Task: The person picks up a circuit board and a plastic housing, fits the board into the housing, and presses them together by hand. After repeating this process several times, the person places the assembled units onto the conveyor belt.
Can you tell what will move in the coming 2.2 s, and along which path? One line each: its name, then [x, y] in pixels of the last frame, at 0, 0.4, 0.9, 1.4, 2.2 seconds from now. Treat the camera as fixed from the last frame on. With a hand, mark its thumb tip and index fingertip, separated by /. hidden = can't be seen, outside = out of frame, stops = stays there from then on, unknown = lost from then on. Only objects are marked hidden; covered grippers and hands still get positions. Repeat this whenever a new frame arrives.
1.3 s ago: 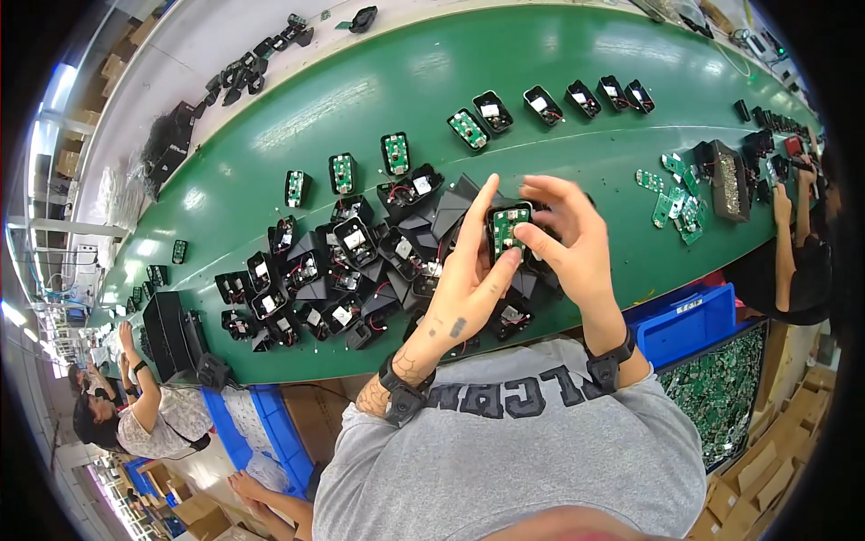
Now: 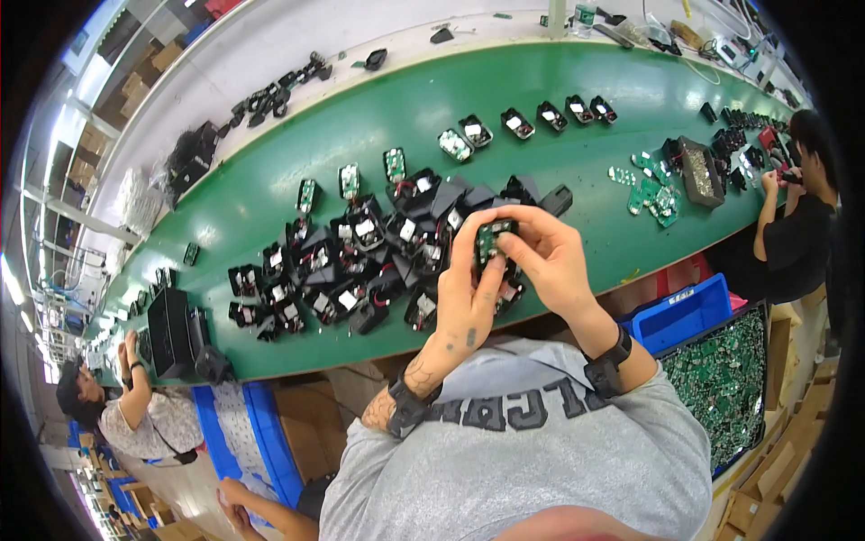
black plastic housing with green circuit board: [495, 243] [398, 148] [405, 145] [411, 163] [416, 169]
left hand: [499, 254]/[484, 209] [409, 165]/[398, 132] [406, 151]/[392, 133] [416, 171]/[406, 151] [416, 171]/[407, 159]
right hand: [502, 238]/[494, 211] [577, 76]/[581, 78] [627, 59]/[647, 59] [621, 51]/[636, 49] [604, 44]/[624, 53]

